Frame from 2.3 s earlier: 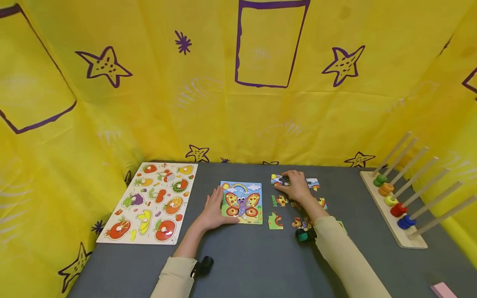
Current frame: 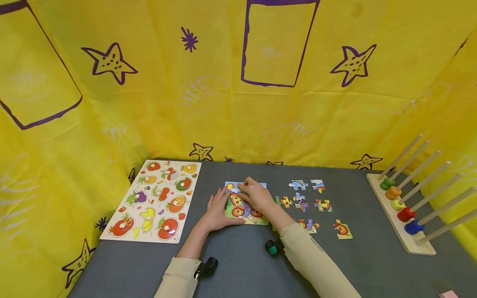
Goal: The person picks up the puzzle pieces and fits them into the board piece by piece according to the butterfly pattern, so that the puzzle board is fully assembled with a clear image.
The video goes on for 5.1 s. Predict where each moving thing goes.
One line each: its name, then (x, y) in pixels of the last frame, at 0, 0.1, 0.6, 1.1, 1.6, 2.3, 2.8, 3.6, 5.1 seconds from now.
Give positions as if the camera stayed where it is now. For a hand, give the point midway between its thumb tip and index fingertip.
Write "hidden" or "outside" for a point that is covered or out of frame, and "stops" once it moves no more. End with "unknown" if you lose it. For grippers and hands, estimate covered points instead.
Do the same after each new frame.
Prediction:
blue rainbow puzzle piece: (299, 185) (299, 185) (299, 185) (299, 184) (298, 184) (292, 182) (268, 186) (244, 190) (246, 190)
right hand: (235, 191) (235, 191) (235, 191) (271, 180) (297, 183) (296, 178) (272, 182) (247, 185) (245, 192)

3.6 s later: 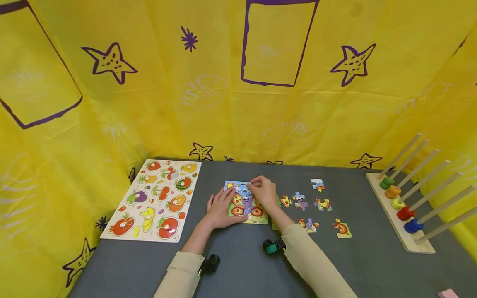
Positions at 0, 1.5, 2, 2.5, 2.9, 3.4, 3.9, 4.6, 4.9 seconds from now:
cloud corner puzzle piece: (317, 184) (317, 184) (317, 184) (317, 182) (318, 182) (312, 180) (268, 186) (258, 188) (258, 188)
left hand: (238, 204) (244, 204) (248, 204) stops
right hand: (246, 185) (245, 191) (266, 185) (313, 180) (319, 183) (316, 176) (270, 182) (258, 186) (258, 186)

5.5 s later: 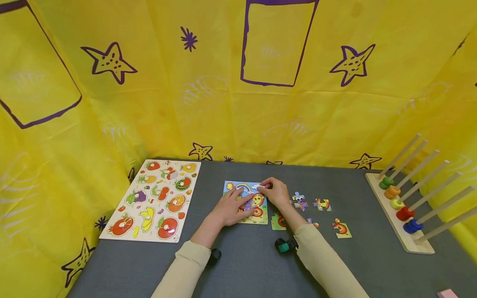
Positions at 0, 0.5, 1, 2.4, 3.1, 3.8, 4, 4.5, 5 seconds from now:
green-edged yellow wing puzzle piece: hidden hidden (279, 201) (246, 200) (233, 199) stops
left hand: (250, 204) (250, 203) (250, 202) (224, 210) (227, 210) (228, 211) stops
right hand: (257, 187) (256, 190) (272, 190) (250, 198) (235, 198) (234, 199) (233, 201) (233, 203) (245, 200)

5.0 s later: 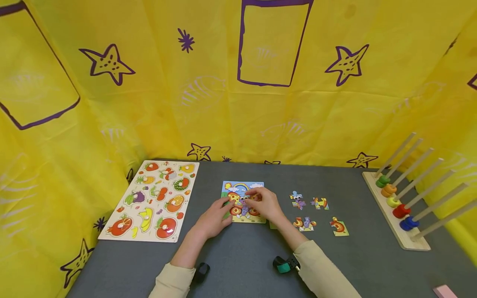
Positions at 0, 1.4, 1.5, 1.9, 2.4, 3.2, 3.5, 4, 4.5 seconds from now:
purple butterfly face puzzle piece: (297, 199) (298, 198) (297, 198) (286, 196) (247, 200) (244, 200) stops
right hand: (243, 199) (296, 202) (296, 201) (286, 192) (249, 196) (243, 198) stops

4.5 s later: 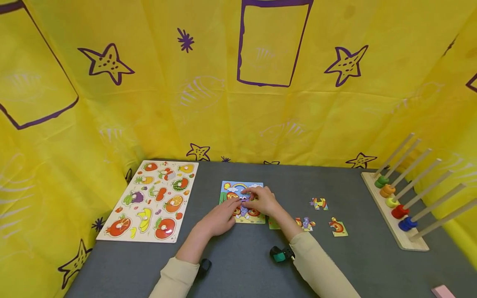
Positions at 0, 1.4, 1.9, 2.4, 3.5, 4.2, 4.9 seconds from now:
yellow spotted wing puzzle piece: (319, 203) (319, 202) (317, 202) (290, 200) (255, 199) stops
right hand: (239, 200) (317, 201) (321, 201) (293, 195) (255, 197) (256, 199) (254, 201)

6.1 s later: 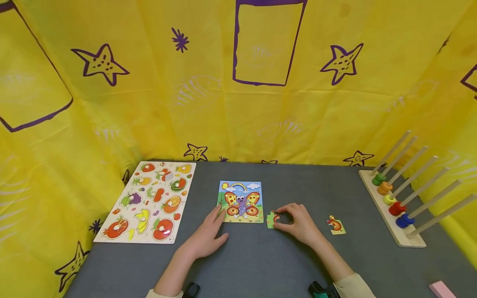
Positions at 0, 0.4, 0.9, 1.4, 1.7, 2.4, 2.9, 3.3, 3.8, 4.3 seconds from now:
green grass corner puzzle piece: (273, 220) (273, 220) (273, 220) (240, 212) (229, 211) stops
right hand: (273, 221) (274, 224) (273, 220) (241, 209) (229, 208) stops

